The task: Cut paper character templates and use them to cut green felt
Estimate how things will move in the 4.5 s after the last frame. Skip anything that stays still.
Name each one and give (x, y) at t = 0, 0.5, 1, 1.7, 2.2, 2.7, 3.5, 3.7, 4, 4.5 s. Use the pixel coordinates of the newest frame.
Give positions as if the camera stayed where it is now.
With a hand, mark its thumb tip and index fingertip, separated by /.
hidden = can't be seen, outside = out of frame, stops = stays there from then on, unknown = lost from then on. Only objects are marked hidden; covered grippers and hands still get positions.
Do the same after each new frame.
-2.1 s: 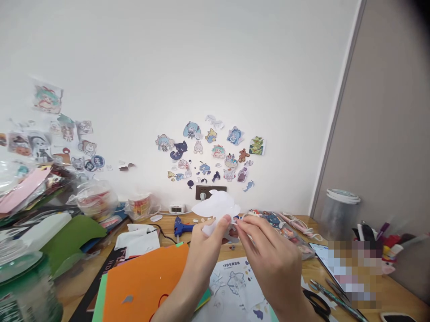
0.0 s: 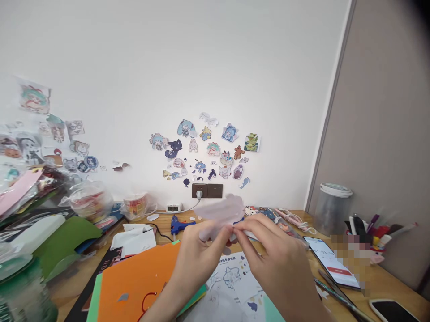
white paper character cutout: (220, 213) (203, 201) (210, 203) (212, 203) (209, 203) (208, 202) (221, 235) (216, 223) (220, 245) (200, 203)
thin roll of double-sided tape: hidden (260, 235) (254, 246) (251, 246) (254, 239) (247, 250) (252, 242) (252, 244) (250, 246) (245, 251)
left hand: (233, 226)/(235, 242) (217, 209)/(223, 214) (222, 213)/(227, 222) (229, 219)/(233, 226) (228, 221)/(229, 218) (222, 211)/(229, 211) (235, 227)/(229, 207) (235, 223)/(235, 219) (238, 230)/(235, 229) (223, 219)/(224, 222)
right hand: (243, 228)/(238, 235) (255, 223)/(244, 222) (246, 230)/(236, 204) (241, 221)/(245, 194) (246, 218)/(252, 192) (234, 228)/(232, 206) (241, 227)/(235, 207) (242, 226)/(238, 204) (240, 226)/(235, 205) (235, 229)/(231, 218)

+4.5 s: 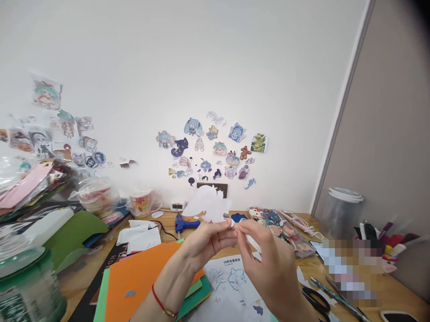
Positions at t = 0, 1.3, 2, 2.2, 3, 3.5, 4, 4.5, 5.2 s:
white paper character cutout: (210, 204) (216, 197) (229, 215) (231, 215) (241, 232) (235, 212) (229, 205) (222, 204) (226, 208)
thin roll of double-sided tape: (258, 256) (265, 251) (267, 266) (269, 268) (274, 262) (273, 260) (274, 251) (268, 247) (279, 251)
left hand: (233, 221)/(234, 224) (220, 225)/(231, 219) (229, 253)/(233, 258) (228, 256)/(232, 262) (239, 250)/(244, 261) (248, 234)/(245, 249) (242, 227)/(242, 245) (235, 218)/(241, 224) (238, 223)/(239, 240)
right hand: (246, 232)/(243, 221) (251, 223)/(247, 210) (247, 236)/(251, 248) (246, 238)/(252, 250) (250, 236)/(252, 244) (252, 236)/(252, 246) (248, 231)/(250, 245) (258, 221)/(257, 224) (282, 216)/(273, 192)

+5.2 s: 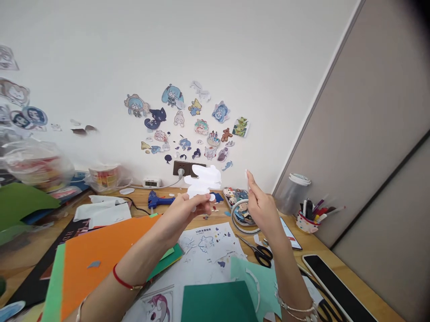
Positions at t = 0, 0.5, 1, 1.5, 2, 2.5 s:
thin roll of double-sided tape: (246, 216) (248, 228) (233, 244) stops
left hand: (213, 195)/(213, 209) (217, 200)/(210, 216) (213, 200)/(210, 199) (211, 196)/(211, 202) (212, 193)/(212, 204) (213, 202)/(216, 209)
right hand: (252, 191)/(248, 171) (246, 221)/(240, 199) (217, 219)/(214, 204) (214, 197)/(211, 208) (220, 196)/(221, 198) (221, 201)/(216, 204)

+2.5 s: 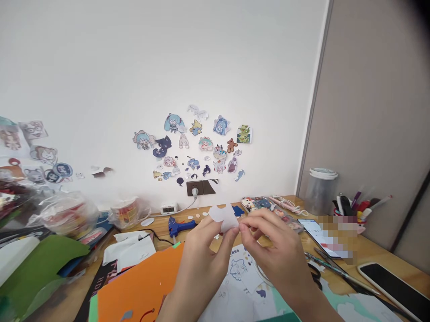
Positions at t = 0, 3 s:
white paper character cutout: (224, 211) (218, 199)
left hand: (236, 228)/(242, 235) (225, 220)/(230, 229)

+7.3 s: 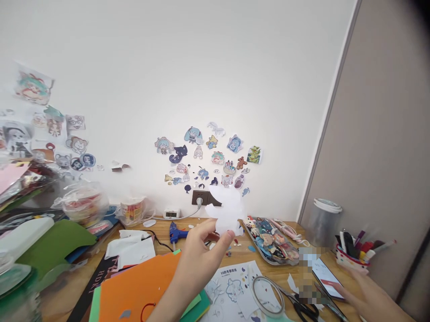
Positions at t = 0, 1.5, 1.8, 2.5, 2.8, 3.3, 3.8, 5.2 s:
white paper character cutout: (227, 208) (226, 214) (226, 216) (214, 211) (223, 209) (225, 212) (216, 214) (217, 227)
left hand: (233, 229)/(236, 241) (236, 229)/(238, 257) (236, 229)/(237, 256) (225, 222)/(226, 246) (232, 226)/(229, 239) (236, 230)/(236, 250) (240, 237)/(239, 237) (244, 243)/(241, 267)

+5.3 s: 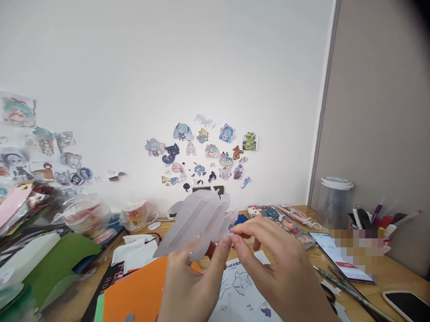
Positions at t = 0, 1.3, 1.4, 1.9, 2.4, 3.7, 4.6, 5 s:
white paper character cutout: (198, 224) (194, 226) (196, 228) (197, 230) (190, 228) (204, 208) (210, 225) (212, 223)
left hand: (230, 238)/(229, 263) (228, 237)/(226, 263) (228, 237)/(226, 261) (231, 240)/(226, 262) (221, 237)/(221, 261) (218, 222)/(223, 248) (224, 237)/(222, 261) (226, 239)/(227, 255)
right hand: (239, 236)/(234, 240) (242, 231)/(240, 240) (241, 232)/(241, 243) (243, 231)/(243, 246) (252, 220)/(255, 235) (244, 222)/(237, 222) (239, 232)/(232, 234) (240, 232)/(236, 242)

